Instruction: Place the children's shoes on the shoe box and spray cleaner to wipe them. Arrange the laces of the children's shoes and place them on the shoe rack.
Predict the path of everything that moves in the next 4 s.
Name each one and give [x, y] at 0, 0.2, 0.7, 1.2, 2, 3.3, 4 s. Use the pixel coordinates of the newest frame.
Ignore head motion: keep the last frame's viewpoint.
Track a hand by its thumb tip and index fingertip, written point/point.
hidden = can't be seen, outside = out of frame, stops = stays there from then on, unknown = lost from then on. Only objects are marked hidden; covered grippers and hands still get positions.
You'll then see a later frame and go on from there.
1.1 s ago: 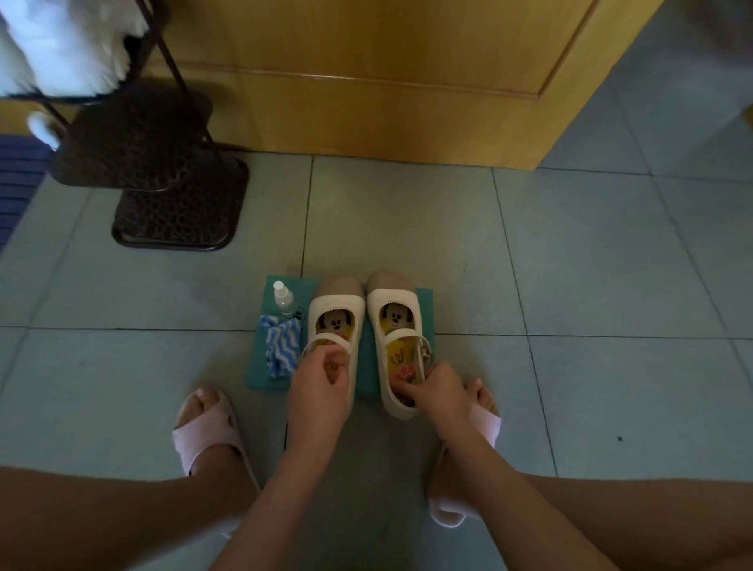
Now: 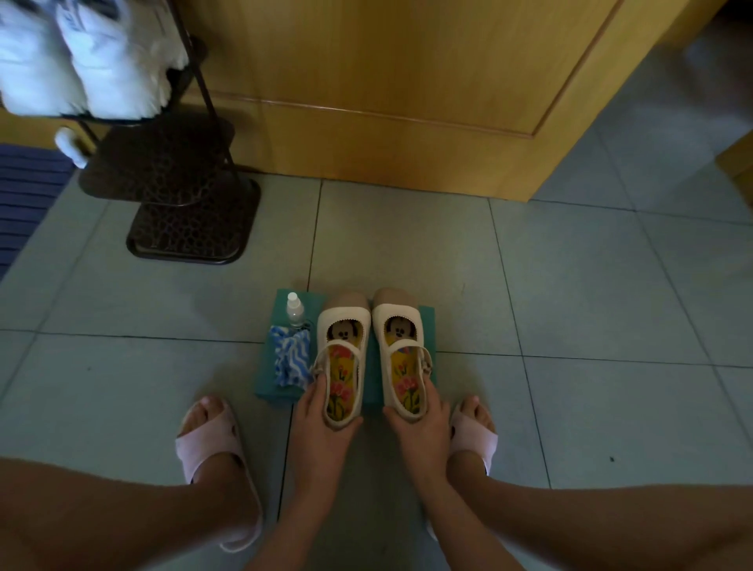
cream children's strap shoe with cartoon insole: [342, 359] [343, 357] [356, 363] [321, 248] [100, 207] [117, 164] [115, 160]
cream children's strap shoe with cartoon insole: [401, 354] [400, 354] [412, 362] [399, 254] [184, 198] [176, 165] [174, 164]
left hand: [363, 421]/[326, 375] [367, 416]/[331, 378] [384, 412]/[346, 370] [358, 301]/[310, 261] [126, 243]/[90, 217] [134, 181]/[99, 157] [129, 187]/[95, 158]
right hand: [383, 410]/[414, 376] [383, 409]/[410, 375] [387, 407]/[411, 377] [370, 305]/[398, 275] [159, 228]/[191, 203] [148, 182]/[179, 165] [156, 183]/[196, 156]

